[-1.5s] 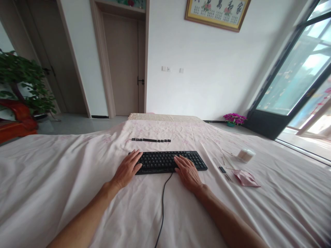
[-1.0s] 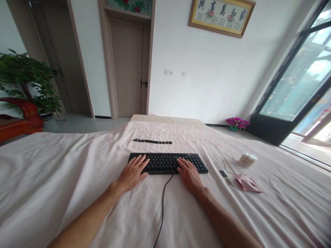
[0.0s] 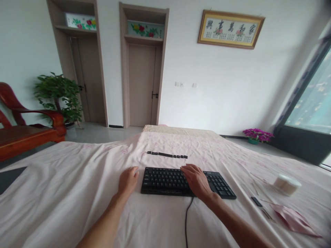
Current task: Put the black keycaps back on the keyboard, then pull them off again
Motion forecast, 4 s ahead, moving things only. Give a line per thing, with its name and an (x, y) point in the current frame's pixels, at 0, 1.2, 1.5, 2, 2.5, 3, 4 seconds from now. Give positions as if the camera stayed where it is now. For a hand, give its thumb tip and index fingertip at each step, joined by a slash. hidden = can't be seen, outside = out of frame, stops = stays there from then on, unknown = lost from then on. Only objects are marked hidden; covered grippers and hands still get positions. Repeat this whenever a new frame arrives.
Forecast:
small black keycap: (149, 152) (147, 153) (153, 162) (145, 186) stops
right hand: (185, 174)/(179, 170) (149, 153)/(146, 153) (154, 161)/(151, 161) (147, 186)/(144, 184) (144, 189)/(144, 190) (144, 188)/(143, 190) (150, 189)/(141, 190)

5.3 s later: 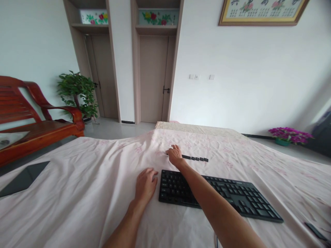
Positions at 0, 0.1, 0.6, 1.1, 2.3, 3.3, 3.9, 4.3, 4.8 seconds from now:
small black keycap: (168, 155) (168, 155) (172, 163) (173, 165) (169, 197) stops
right hand: (171, 154)/(166, 154) (170, 154)/(166, 155) (173, 163)/(171, 161) (175, 166)/(172, 165) (171, 198)/(169, 201) stops

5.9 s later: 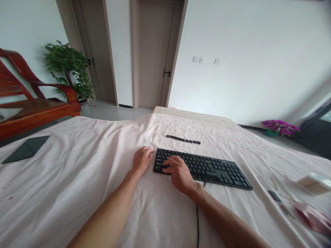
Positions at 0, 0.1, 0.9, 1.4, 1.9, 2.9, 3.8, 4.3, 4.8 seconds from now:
small black keycap: (168, 136) (168, 136) (167, 136) (164, 143) (168, 169) stops
right hand: (173, 171)/(162, 172) (177, 164)/(166, 163) (169, 135)/(167, 137) (166, 143)/(163, 142) (172, 170)/(167, 170) (169, 170)/(167, 173) (171, 171)/(167, 172) (171, 171)/(166, 173) (173, 173)/(166, 172)

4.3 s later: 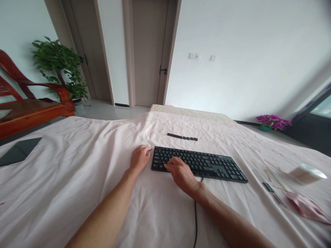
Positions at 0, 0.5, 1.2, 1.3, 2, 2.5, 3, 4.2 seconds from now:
long black spacebar keycap: (175, 136) (175, 136) (175, 136) (176, 135) (172, 137) (183, 162) (190, 171) (190, 173)
left hand: (148, 153)/(151, 149) (148, 153)/(152, 149) (148, 153)/(152, 149) (148, 153)/(152, 149) (148, 149)/(152, 144) (171, 158)/(173, 155) (174, 164)/(176, 164) (175, 171)/(179, 170)
right hand: (169, 167)/(164, 169) (171, 170)/(164, 169) (188, 138)/(184, 137) (186, 137)/(183, 137) (177, 141)/(173, 139) (187, 164)/(182, 160) (194, 167)/(189, 166) (195, 171)/(190, 169)

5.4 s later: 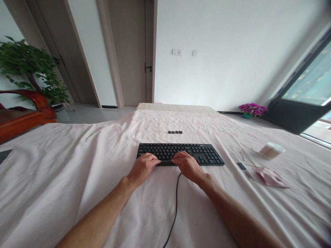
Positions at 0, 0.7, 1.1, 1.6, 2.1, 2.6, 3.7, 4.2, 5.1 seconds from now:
right hand: (177, 161)/(170, 164) (178, 161)/(172, 163) (179, 162)/(172, 165) (179, 163)/(175, 168) (178, 162)/(172, 163) (177, 164)/(171, 165) (180, 160)/(175, 160) stops

